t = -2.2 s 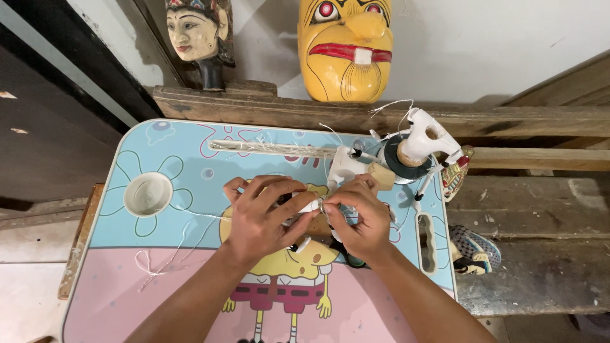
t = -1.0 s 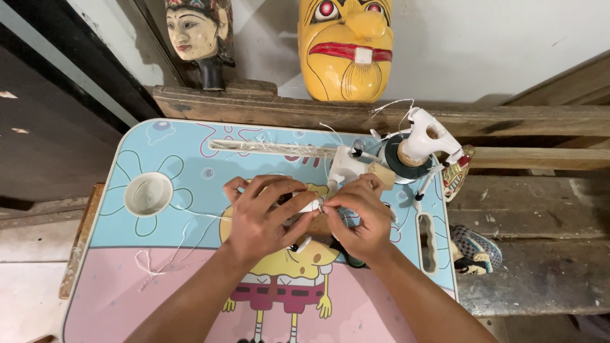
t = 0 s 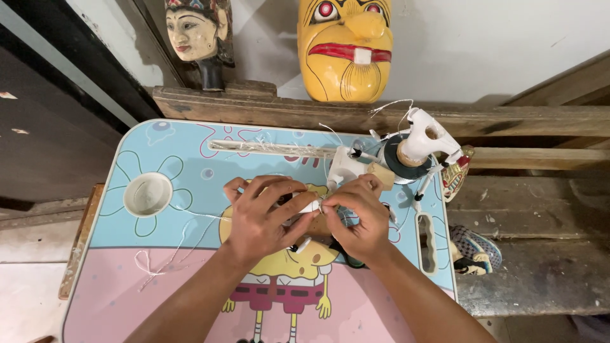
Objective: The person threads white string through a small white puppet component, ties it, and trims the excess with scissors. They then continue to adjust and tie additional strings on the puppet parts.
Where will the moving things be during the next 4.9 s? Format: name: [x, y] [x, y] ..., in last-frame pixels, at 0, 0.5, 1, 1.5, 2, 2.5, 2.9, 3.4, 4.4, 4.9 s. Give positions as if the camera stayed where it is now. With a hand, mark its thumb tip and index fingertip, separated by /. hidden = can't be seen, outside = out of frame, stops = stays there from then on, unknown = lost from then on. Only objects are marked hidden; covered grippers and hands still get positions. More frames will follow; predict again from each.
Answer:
right hand: [325, 202]/[324, 203] [325, 202]/[323, 202] [323, 201]/[323, 202] [323, 201]/[323, 201] [324, 200]/[323, 201] [321, 204]/[322, 205] [322, 203]/[321, 204] [323, 202]/[320, 207] [317, 213]/[315, 195] [319, 209]/[320, 202]

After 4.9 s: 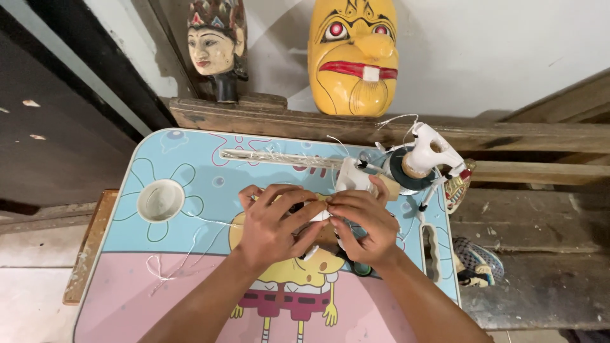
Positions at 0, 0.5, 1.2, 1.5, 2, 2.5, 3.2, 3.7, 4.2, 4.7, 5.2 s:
white puppet torso with wooden base: [315, 215] [316, 214] [318, 214] [318, 214] [317, 215] [316, 216] [310, 211] [315, 212] [312, 203] [312, 204] [306, 207]
left hand: [323, 217]/[325, 207] [323, 215]/[327, 205] [323, 216]/[327, 206] [324, 216]/[328, 206] [324, 216]/[327, 206] [326, 218]/[327, 207] [323, 216]/[308, 192] [324, 218]/[313, 213] [323, 212]/[312, 209] [297, 213]/[297, 218] [294, 222]/[294, 231]
right hand: [330, 217]/[331, 210] [333, 212]/[331, 212] [334, 212]/[334, 213] [335, 213]/[334, 213] [333, 215]/[331, 217] [333, 215]/[330, 214] [330, 220]/[337, 205] [333, 218]/[340, 204] [333, 212]/[334, 201] [322, 222]/[322, 214] [315, 233]/[317, 220]

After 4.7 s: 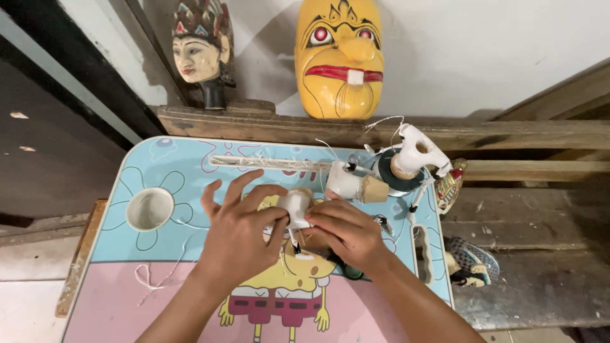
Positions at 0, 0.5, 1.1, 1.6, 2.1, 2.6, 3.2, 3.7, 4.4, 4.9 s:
left hand: [283, 217]/[283, 222] [280, 226]/[282, 235] [281, 221]/[284, 227] [284, 225]/[285, 225] [286, 225]/[290, 228] [295, 228]/[291, 219] [296, 219]/[293, 208] [297, 220]/[294, 208] [302, 222]/[298, 216] [279, 224]/[287, 234]
right hand: [308, 225]/[307, 217] [302, 236]/[303, 223] [304, 234]/[304, 220] [309, 226]/[311, 213] [306, 230]/[309, 216] [309, 227]/[313, 213] [321, 215]/[322, 206] [323, 215]/[326, 205] [318, 226]/[329, 212] [307, 236]/[309, 222]

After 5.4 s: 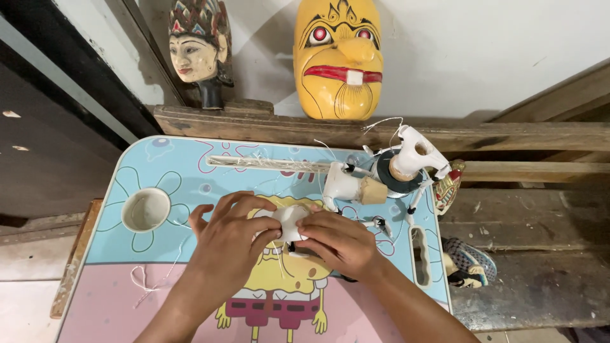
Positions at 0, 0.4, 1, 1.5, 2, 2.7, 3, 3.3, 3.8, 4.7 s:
white puppet torso with wooden base: [291, 222] [291, 220] [296, 214] [298, 210] [289, 215] [272, 220] [285, 217] [291, 220] [290, 224] [288, 228]
thin white jointed puppet arm: hidden hidden hidden hidden hidden [325, 225] [324, 228] [318, 229] [318, 234] [314, 234]
white string: hidden hidden hidden hidden hidden [315, 230] [313, 222] [311, 225] [309, 218] [306, 206]
left hand: [273, 230]/[279, 240] [278, 229]/[280, 236] [280, 226]/[282, 225] [301, 227]/[300, 213] [299, 222]/[279, 201] [266, 214]/[248, 181] [284, 209]/[277, 183] [293, 209]/[294, 193] [308, 229]/[304, 200] [299, 216]/[298, 194]
right hand: [298, 243]/[301, 230] [299, 242]/[301, 230] [302, 237]/[306, 222] [316, 217]/[318, 209] [316, 222]/[320, 205] [331, 212]/[336, 199] [325, 209]/[332, 198] [321, 211]/[329, 199] [310, 218]/[311, 213] [319, 210]/[314, 203]

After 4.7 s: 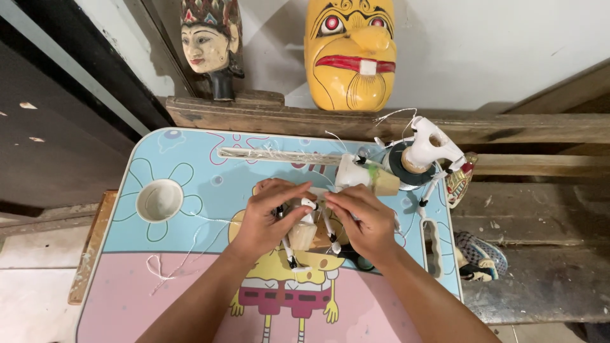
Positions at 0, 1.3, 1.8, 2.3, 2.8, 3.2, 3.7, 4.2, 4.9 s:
white string: [318, 197] [315, 208] [333, 193] [345, 202] [339, 201] [328, 197] [331, 197] [330, 197] [334, 203]
left hand: [312, 207]/[311, 185] [309, 205]/[312, 207] [306, 203]/[306, 203] [303, 200]/[305, 200] [304, 200]/[304, 200] [307, 204]/[307, 199] [308, 203]/[311, 199] [315, 220]/[314, 207] [317, 225]/[307, 187]
right hand: [331, 202]/[327, 194] [320, 210]/[317, 206] [360, 187]/[358, 186] [398, 201]/[396, 200] [370, 197]/[370, 198] [345, 204]/[334, 201] [348, 188]/[347, 173] [340, 187]/[352, 168] [339, 205]/[337, 201]

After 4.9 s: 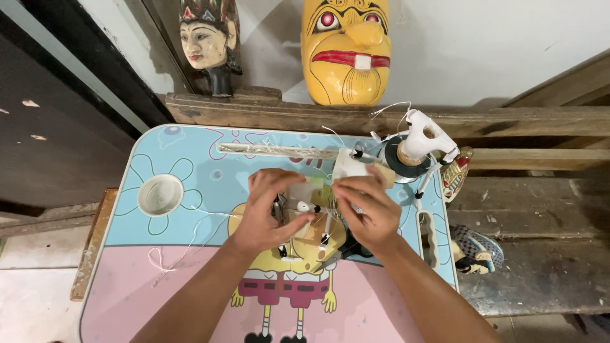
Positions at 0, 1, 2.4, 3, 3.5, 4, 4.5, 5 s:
white string: [331, 193] [337, 192] [325, 188] [324, 189] [332, 208] stops
left hand: [315, 215]/[304, 178] [297, 193]/[305, 182] [269, 179]/[276, 185] [265, 184]/[264, 190] [293, 196]/[298, 189] [291, 185]/[295, 182] [293, 186]/[295, 181] [296, 187]/[297, 178]
right hand: [337, 196]/[334, 192] [357, 187]/[345, 198] [354, 206]/[338, 199] [344, 196]/[336, 192] [355, 196]/[348, 191] [356, 184]/[350, 177] [363, 244]/[350, 232] [373, 252]/[360, 241]

